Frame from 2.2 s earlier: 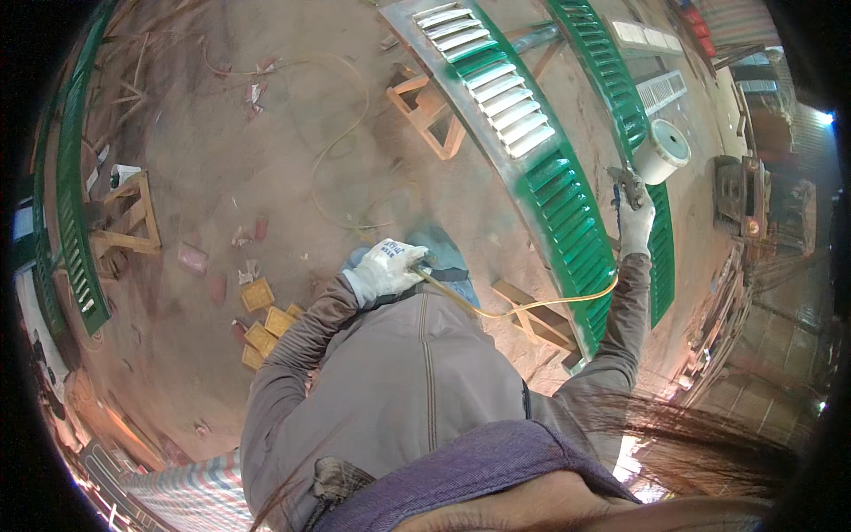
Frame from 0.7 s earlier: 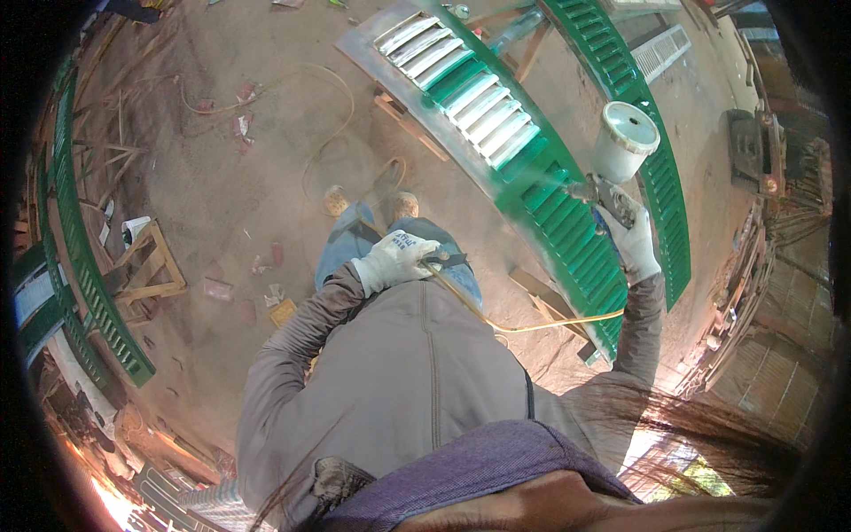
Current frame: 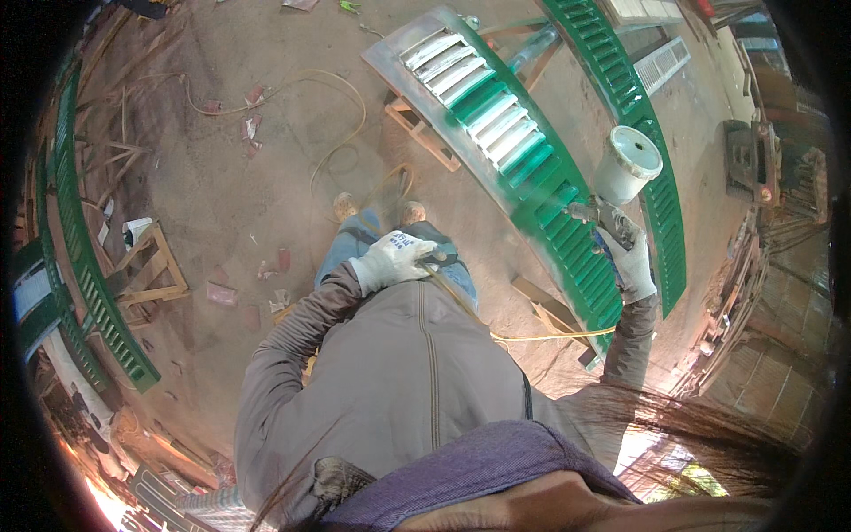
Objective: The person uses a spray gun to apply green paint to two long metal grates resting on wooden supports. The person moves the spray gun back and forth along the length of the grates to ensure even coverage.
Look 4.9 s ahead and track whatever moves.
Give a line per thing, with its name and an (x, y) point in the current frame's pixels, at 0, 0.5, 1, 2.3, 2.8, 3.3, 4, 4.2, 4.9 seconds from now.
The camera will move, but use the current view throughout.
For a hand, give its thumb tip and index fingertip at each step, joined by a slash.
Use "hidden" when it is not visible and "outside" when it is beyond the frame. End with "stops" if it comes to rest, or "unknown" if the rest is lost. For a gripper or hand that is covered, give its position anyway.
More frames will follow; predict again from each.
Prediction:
spray gun with white paint cup: (617, 188) (647, 164) (606, 165) (610, 112) (602, 116) (577, 116) (562, 70) (548, 77) (531, 54)
yellow air hose: (489, 332) (484, 309) (482, 324) (478, 295) (461, 288) (451, 280) (457, 275) (496, 295) (516, 276)
left hand: (436, 270)/(433, 255) (425, 265)/(427, 251) (421, 262)/(422, 245) (418, 253)/(419, 238) (419, 251)/(420, 236) (413, 247)/(413, 232) (418, 246)/(417, 232) (418, 242)/(419, 228) (434, 235)/(435, 218)
right hand: (599, 229)/(602, 208) (616, 193)/(624, 170) (589, 205)/(591, 188) (586, 149)/(590, 127) (580, 151)/(587, 132) (561, 150)/(564, 136) (542, 107)/(551, 90) (539, 112)/(545, 97) (522, 87)/(523, 70)

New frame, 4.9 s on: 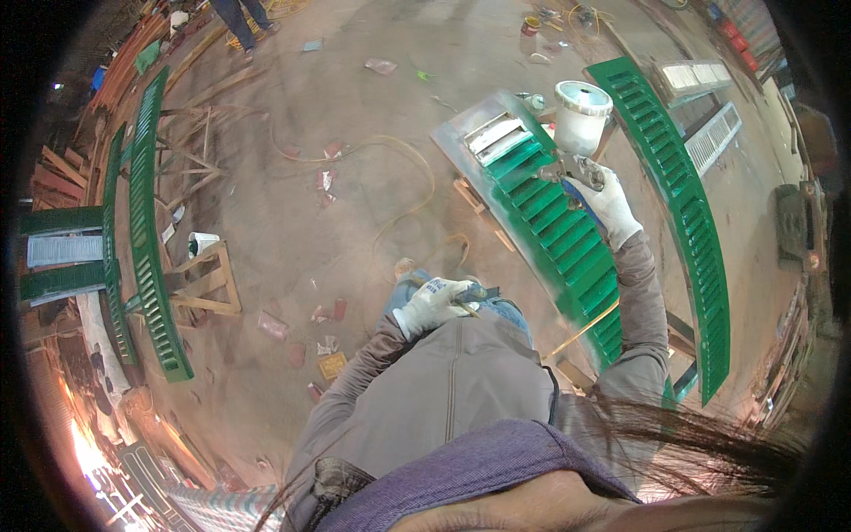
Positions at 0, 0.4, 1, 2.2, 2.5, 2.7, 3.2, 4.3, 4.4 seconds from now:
spray gun with white paint cup: (576, 142) (603, 110) (576, 125) (566, 144) (548, 182) (537, 186) (502, 212) (510, 173) (507, 177)
yellow air hose: (547, 356) (522, 339) (457, 333) (421, 303) (422, 317) (410, 318) (324, 315) (325, 232) (327, 225)
left hand: (475, 310)/(479, 295) (471, 310)/(475, 295) (405, 269)/(409, 259) (382, 249)/(396, 235) (391, 263)/(410, 255) (384, 256)/(404, 257) (320, 264)/(341, 264) (300, 189)/(312, 181) (305, 182)/(317, 174)
right hand: (566, 177)/(569, 159) (577, 140)/(589, 128) (551, 157)/(566, 150) (535, 167)/(545, 154) (514, 210)/(526, 192) (498, 208)/(512, 190) (459, 215)/(478, 211) (477, 174)/(505, 164) (472, 175)/(500, 163)

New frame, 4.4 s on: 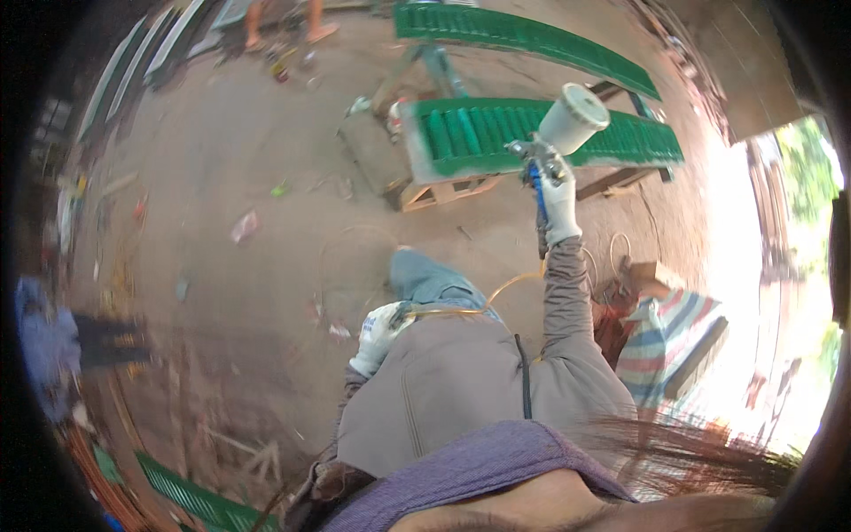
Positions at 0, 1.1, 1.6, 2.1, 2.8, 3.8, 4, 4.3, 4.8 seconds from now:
spray gun with white paint cup: (558, 138) (465, 202) (418, 175) (400, 154) (370, 218) (533, 248) (593, 261) (599, 237) (641, 225)
yellow air hose: (476, 311) (334, 197) (277, 189) (272, 184) (267, 207) (373, 329) (400, 330) (442, 332) (499, 324)
left hand: (416, 320)/(411, 306) (301, 142)/(307, 137) (277, 131)/(283, 129) (278, 129)/(285, 127) (280, 140)/(288, 139) (353, 267)/(357, 265) (373, 278)/(376, 277) (416, 283)/(419, 281) (470, 280)/(469, 279)
right hand: (539, 160)/(541, 137) (428, 187)/(448, 191) (385, 164)/(406, 168) (363, 143)/(383, 151) (339, 195)/(365, 206) (492, 262)/(512, 249) (550, 261)/(567, 253) (558, 249)/(574, 237) (612, 231)/(620, 223)

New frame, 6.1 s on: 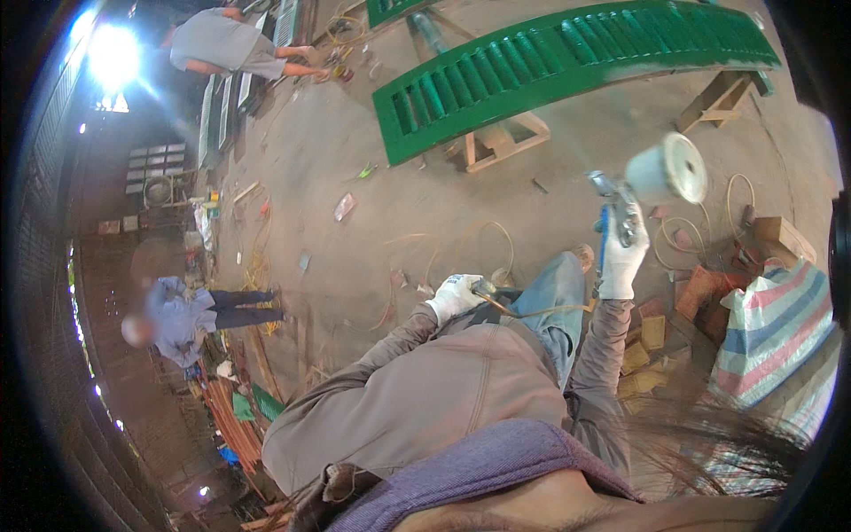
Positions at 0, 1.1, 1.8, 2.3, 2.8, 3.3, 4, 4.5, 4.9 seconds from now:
spray gun with white paint cup: (642, 181) (548, 208) (751, 210) (724, 143) (753, 106) (757, 91) (778, 123) (798, 173) (775, 164)
yellow air hose: (529, 314) (480, 328) (582, 289) (607, 298) (646, 260) (660, 249) (693, 248) (688, 225) (702, 239)
left hand: (486, 301)/(489, 290) (451, 322)/(452, 313) (537, 283)/(531, 273) (562, 277)/(566, 268) (599, 233)/(599, 226) (605, 217)/(606, 213) (644, 211)/(643, 207) (659, 206)/(647, 205) (681, 211)/(667, 206)
right hand: (607, 210)/(620, 188) (515, 240)/(525, 219) (716, 199)/(727, 194) (701, 172)/(707, 150) (729, 126)/(731, 109) (739, 107)/(740, 93) (770, 145)/(768, 130) (780, 170)/(782, 165) (764, 178)/(767, 164)

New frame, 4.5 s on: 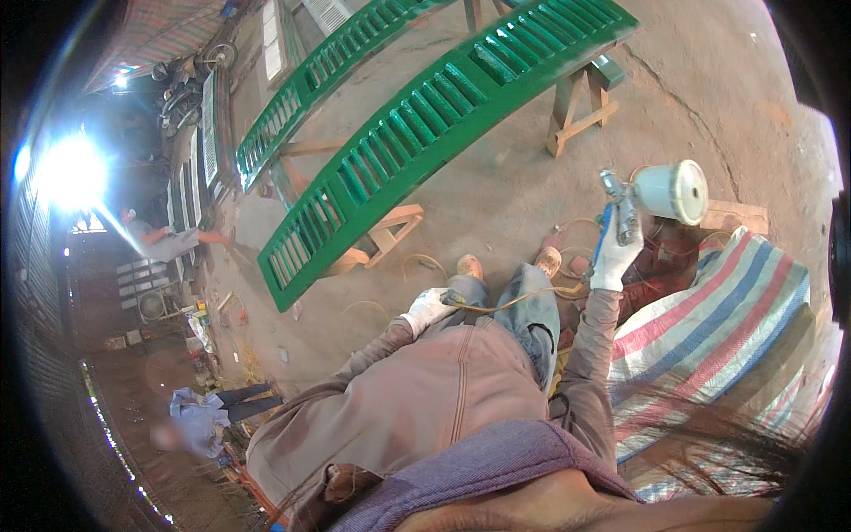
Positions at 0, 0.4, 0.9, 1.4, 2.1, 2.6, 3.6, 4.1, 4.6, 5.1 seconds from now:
spray gun with white paint cup: (648, 194) (603, 202) (703, 158) (651, 105) (685, 56) (730, 48) (717, 36) (665, 34) (639, 17) (642, 21)
yellow air hose: (509, 303) (526, 314) (546, 282) (573, 291) (612, 238) (633, 209) (657, 198) (661, 196) (644, 189) (627, 186)
left hand: (461, 304)/(458, 301) (480, 305)/(474, 298) (490, 294)/(483, 290) (513, 270)/(515, 265) (534, 209)/(539, 204) (557, 198)/(558, 192) (593, 208)/(590, 204) (594, 212)/(589, 207) (585, 216)/(581, 210) (555, 211)/(550, 207)
right hand: (608, 209)/(616, 197) (579, 235)/(587, 211) (670, 163)/(671, 157) (635, 147)/(634, 125) (671, 85)/(670, 72) (704, 59)/(707, 48) (703, 53)/(699, 43) (672, 66)/(663, 54) (646, 51)/(636, 40) (636, 54)/(631, 43)

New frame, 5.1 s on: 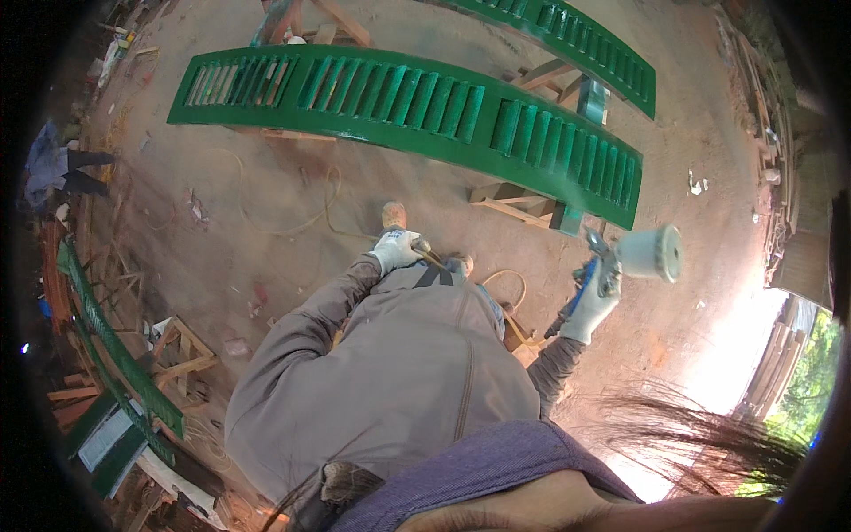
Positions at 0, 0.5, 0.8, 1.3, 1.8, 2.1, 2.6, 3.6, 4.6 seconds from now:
spray gun with white paint cup: (630, 255) (606, 224) (587, 150) (598, 67) (630, 84) (631, 109) (651, 101) (660, 144) (682, 157)
yellow air hose: (487, 295) (472, 272) (506, 292) (564, 249) (588, 265) (583, 275) (588, 274) (617, 296) (636, 303)
left hand: (423, 256)/(424, 248) (436, 234)/(444, 226) (447, 245)/(454, 236) (491, 253)/(492, 246) (519, 269)/(515, 259) (510, 272)/(502, 258) (523, 285)/(516, 273) (547, 304)/(536, 286) (572, 314)/(563, 295)
right hand: (595, 260)/(604, 251) (573, 256)/(584, 234) (568, 204)/(571, 171) (595, 116)/(590, 93) (625, 132)/(623, 110) (629, 157)/(624, 133) (634, 145)/(637, 125) (655, 187)/(651, 163) (673, 193)/(674, 172)

